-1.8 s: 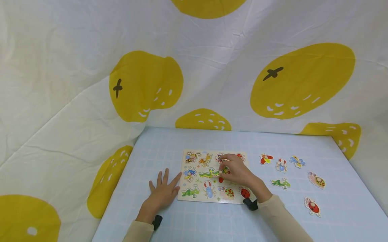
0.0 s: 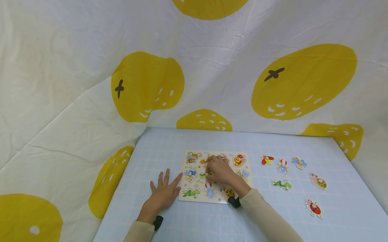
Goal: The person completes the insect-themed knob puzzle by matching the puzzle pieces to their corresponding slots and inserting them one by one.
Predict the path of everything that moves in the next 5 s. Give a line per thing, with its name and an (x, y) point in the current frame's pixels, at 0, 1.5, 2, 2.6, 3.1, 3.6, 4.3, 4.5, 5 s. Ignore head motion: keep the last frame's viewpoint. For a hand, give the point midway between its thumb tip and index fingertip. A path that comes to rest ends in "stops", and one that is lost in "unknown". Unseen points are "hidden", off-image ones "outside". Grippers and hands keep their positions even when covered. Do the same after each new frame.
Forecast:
right hand: (207, 178) (208, 176) (219, 173) (234, 172) (244, 169) (255, 164) (268, 159) stops

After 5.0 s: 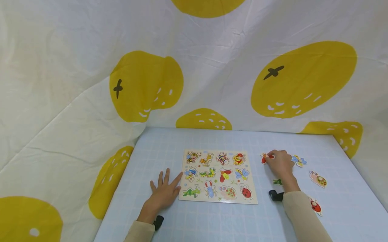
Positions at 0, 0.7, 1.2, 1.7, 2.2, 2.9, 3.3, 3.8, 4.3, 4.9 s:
red-winged firefly puzzle piece: (266, 158) (266, 158) (264, 158) (259, 160) (254, 162) (243, 165) (237, 167) (229, 172) (226, 175) (224, 175)
right hand: (269, 158) (269, 159) (267, 160) (261, 161) (256, 162) (244, 165) (237, 168) (229, 172) (226, 174) (223, 176)

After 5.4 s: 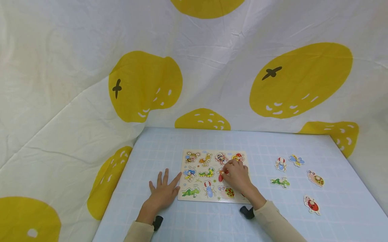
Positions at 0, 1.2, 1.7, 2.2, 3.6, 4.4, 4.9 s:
right hand: (222, 175) (231, 171) (237, 170) (245, 168) (288, 153) (305, 161) (304, 165)

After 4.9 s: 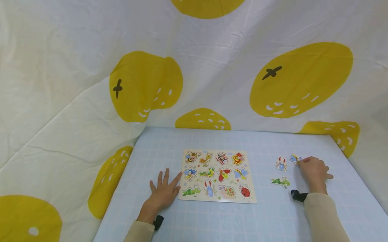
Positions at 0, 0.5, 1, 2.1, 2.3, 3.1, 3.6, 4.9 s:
blue dragonfly puzzle piece: (295, 159) (295, 158) (295, 158) (281, 159) (276, 159) (266, 162) (258, 165) (240, 174)
right hand: (305, 165) (303, 164) (304, 165) (287, 162) (281, 163) (270, 166) (263, 169) (244, 178)

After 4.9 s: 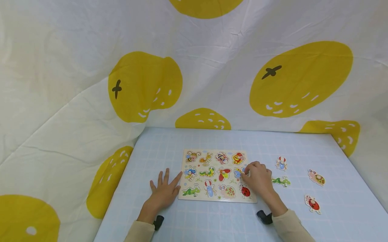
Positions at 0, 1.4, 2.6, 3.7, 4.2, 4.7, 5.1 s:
right hand: (244, 177) (243, 176) (265, 173) (283, 182) (282, 184) (282, 185) (278, 183)

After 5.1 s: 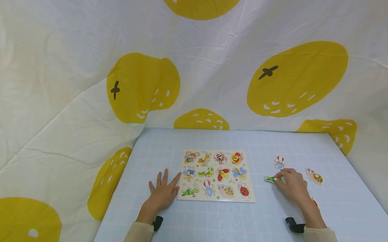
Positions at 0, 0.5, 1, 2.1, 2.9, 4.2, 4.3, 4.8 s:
green grasshopper puzzle piece: (273, 179) (262, 178) (249, 180) (217, 184) (193, 190) (188, 192) stops
right hand: (276, 182) (265, 182) (252, 183) (219, 186) (195, 190) (188, 193) (188, 193) (191, 190)

